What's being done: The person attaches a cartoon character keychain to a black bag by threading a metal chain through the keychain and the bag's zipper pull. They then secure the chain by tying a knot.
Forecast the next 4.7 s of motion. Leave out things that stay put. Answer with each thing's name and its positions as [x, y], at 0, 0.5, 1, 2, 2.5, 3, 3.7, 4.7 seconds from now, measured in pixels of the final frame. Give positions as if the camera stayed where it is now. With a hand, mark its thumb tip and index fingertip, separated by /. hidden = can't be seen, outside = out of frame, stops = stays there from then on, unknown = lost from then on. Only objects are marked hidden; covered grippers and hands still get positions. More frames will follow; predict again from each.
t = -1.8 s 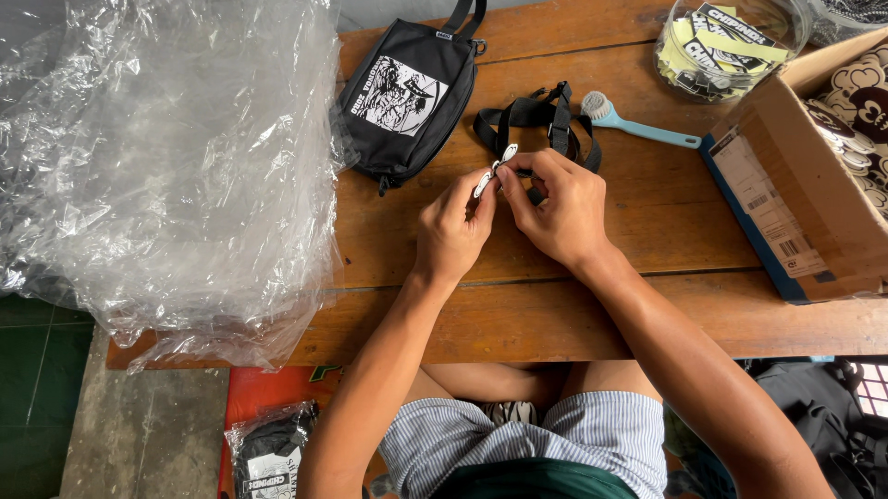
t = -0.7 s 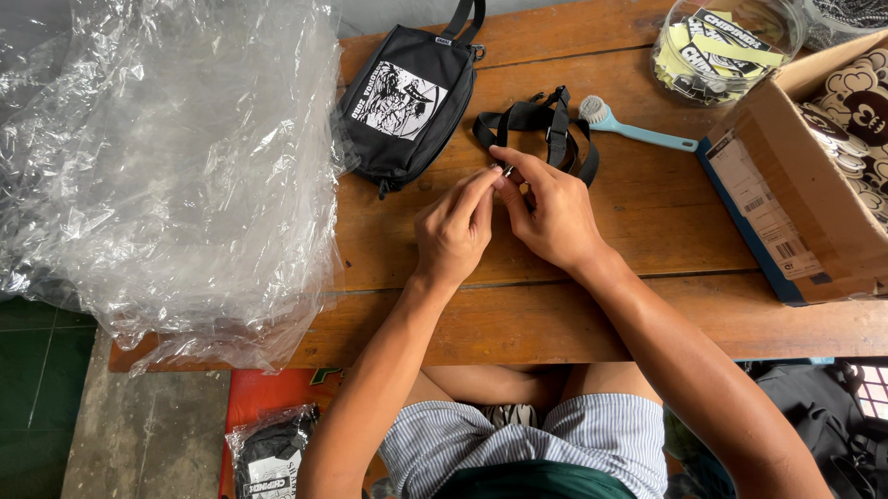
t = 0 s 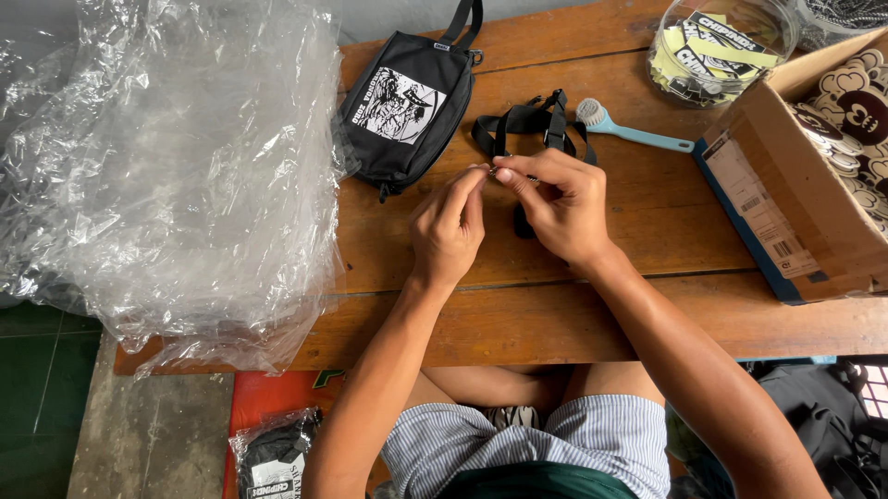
left hand: [480, 178]/[488, 164] [478, 179]/[489, 175] [480, 173]/[486, 165] [469, 171]/[481, 167] [467, 170]/[474, 169] [461, 171]/[469, 165] stops
right hand: [495, 170]/[492, 161] [489, 174]/[483, 173] [501, 166]/[498, 165] [516, 160]/[512, 157] [519, 157]/[514, 159] [485, 196]/[497, 167] [508, 169]/[514, 168] [511, 166]/[519, 166]

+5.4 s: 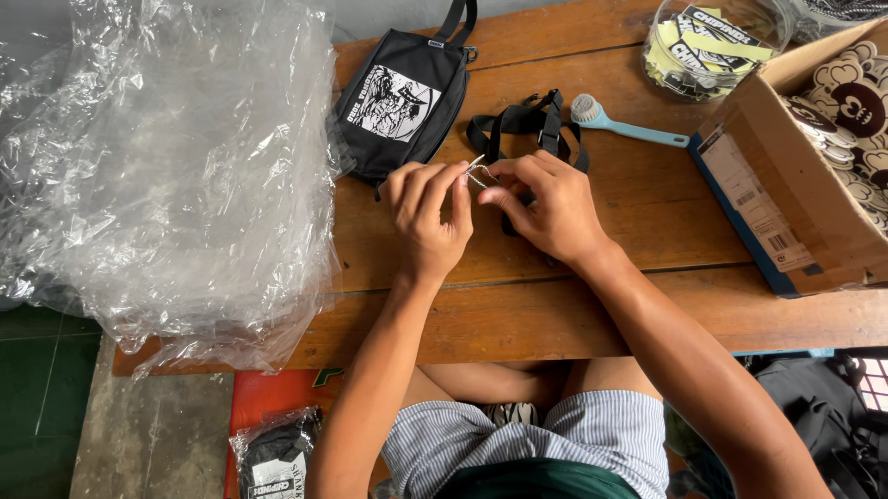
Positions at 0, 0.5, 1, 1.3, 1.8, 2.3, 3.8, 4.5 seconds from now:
cartoon skull-and-crossbones keychain tag: [473, 165] [471, 185] [469, 204] [471, 199] [482, 198] stops
left hand: [464, 174]/[469, 167] [492, 179]/[500, 167] [493, 186]/[491, 181] [487, 184]/[485, 185] [491, 187]/[496, 186] [489, 189]/[492, 199] [482, 186]/[488, 180] [484, 185]/[496, 171]
right hand: [481, 191]/[493, 173] [499, 176]/[499, 182] [508, 185]/[497, 187] [497, 183]/[494, 174] [498, 178]/[494, 176] [495, 180]/[493, 177] [497, 184]/[495, 184] [496, 189]/[497, 189]

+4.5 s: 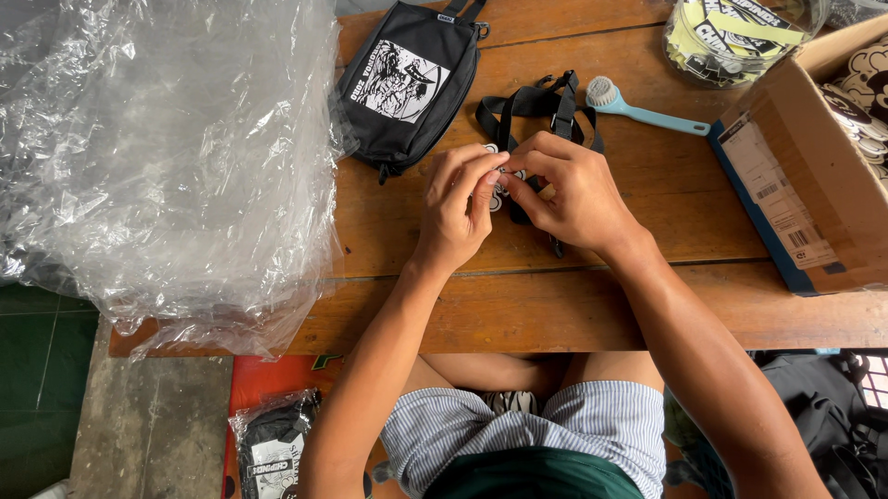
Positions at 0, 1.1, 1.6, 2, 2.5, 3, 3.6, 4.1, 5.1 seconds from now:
cartoon skull-and-crossbones keychain tag: [495, 180] [497, 197] [493, 192] [501, 199] [502, 188] [505, 185] [505, 184] [507, 182] [578, 179]
thin metal ball chain: [502, 171] [503, 179] [502, 169] [514, 180] [500, 160] [509, 158] [508, 157] [507, 154] [544, 152]
left hand: [494, 169]/[508, 156] [492, 170]/[491, 180] [496, 172]/[502, 169] [509, 183]/[508, 182] [486, 162]/[489, 153] [393, 181]/[415, 148] [382, 192]/[405, 167] [407, 181]/[431, 170] [416, 180]/[430, 169]
right hand: [506, 174]/[507, 174] [511, 182]/[507, 172] [506, 176]/[507, 173] [514, 187]/[515, 190] [513, 160]/[515, 159] [521, 153]/[523, 156] [520, 153]/[523, 158] [517, 155]/[521, 156] [550, 148]/[547, 147]

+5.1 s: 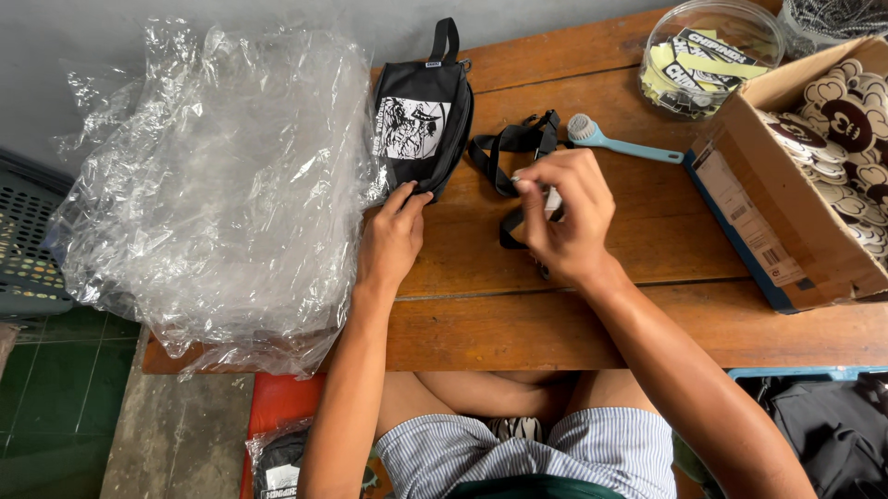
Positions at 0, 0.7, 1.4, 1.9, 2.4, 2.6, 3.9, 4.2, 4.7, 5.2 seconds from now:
cartoon skull-and-crossbones keychain tag: [547, 202] [499, 258] [480, 273] [442, 258] [441, 256] [444, 256] [451, 251] stops
thin metal ball chain: [516, 180] [467, 208] [435, 216] [417, 209] [424, 206] [427, 204] [437, 205] stops
black zip bag with white graphic print: [418, 129] [417, 132] [443, 139] [431, 142] stops
left hand: [416, 209]/[428, 198] [415, 210]/[426, 199] [423, 204]/[428, 196] [417, 200]/[426, 191] [423, 204]/[431, 193] [424, 206]/[431, 194] [436, 209]/[439, 200] stops
right hand: [521, 177]/[518, 177] [473, 205]/[474, 204] [442, 217]/[446, 212] [428, 211]/[426, 209] [434, 210]/[434, 210] [437, 208]/[435, 208] [444, 205]/[441, 201] [445, 206]/[442, 202] [448, 213]/[448, 201] [449, 211]/[449, 201]

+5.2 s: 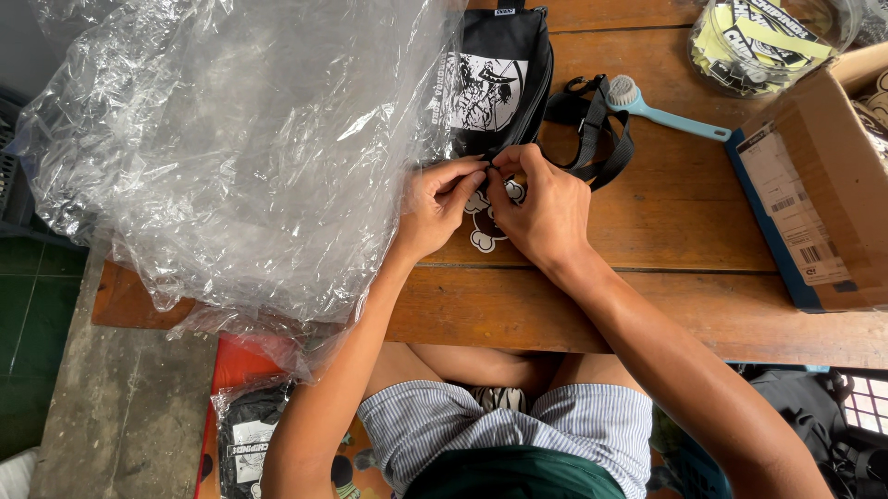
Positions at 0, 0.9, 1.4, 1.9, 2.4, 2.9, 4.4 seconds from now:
right hand: [498, 174]/[502, 162] [497, 173]/[500, 160] [507, 172]/[501, 164] [517, 173]/[512, 157] [511, 167]/[502, 161] [510, 166]/[510, 162] [506, 172]/[516, 170]

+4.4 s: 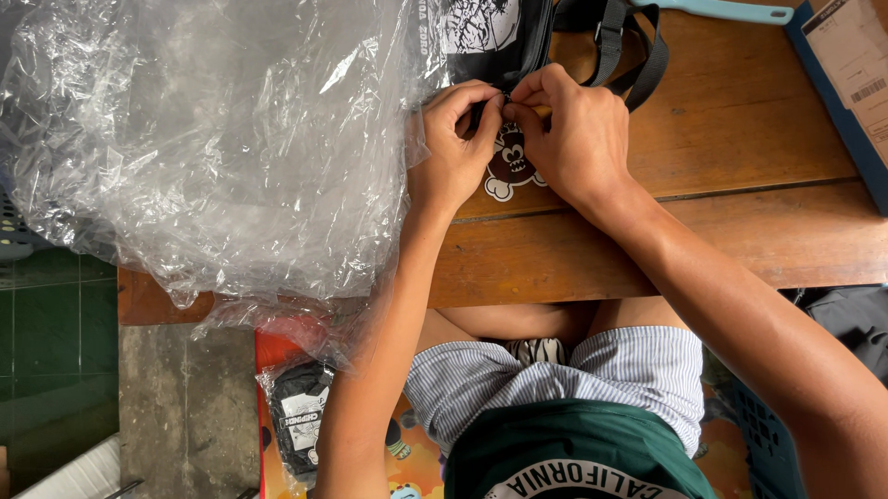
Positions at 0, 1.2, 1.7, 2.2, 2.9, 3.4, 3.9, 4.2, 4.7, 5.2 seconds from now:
black zip bag with white graphic print: [484, 25] [482, 31] [485, 16] [490, 12] [491, 13] [494, 12] [493, 11] [495, 10] [500, 7] [501, 3]
left hand: [495, 104]/[504, 101] [491, 110]/[500, 95] [495, 107]/[507, 96] [497, 101]/[511, 89] [503, 93]/[509, 105] [496, 94]/[509, 104] [497, 87]/[503, 96] [500, 81]/[500, 92] [507, 96]/[523, 97] [502, 97]/[518, 107]
right hand: [514, 103]/[525, 98] [521, 101]/[523, 98] [516, 97]/[517, 84] [518, 103]/[518, 93] [534, 107]/[529, 102] stops

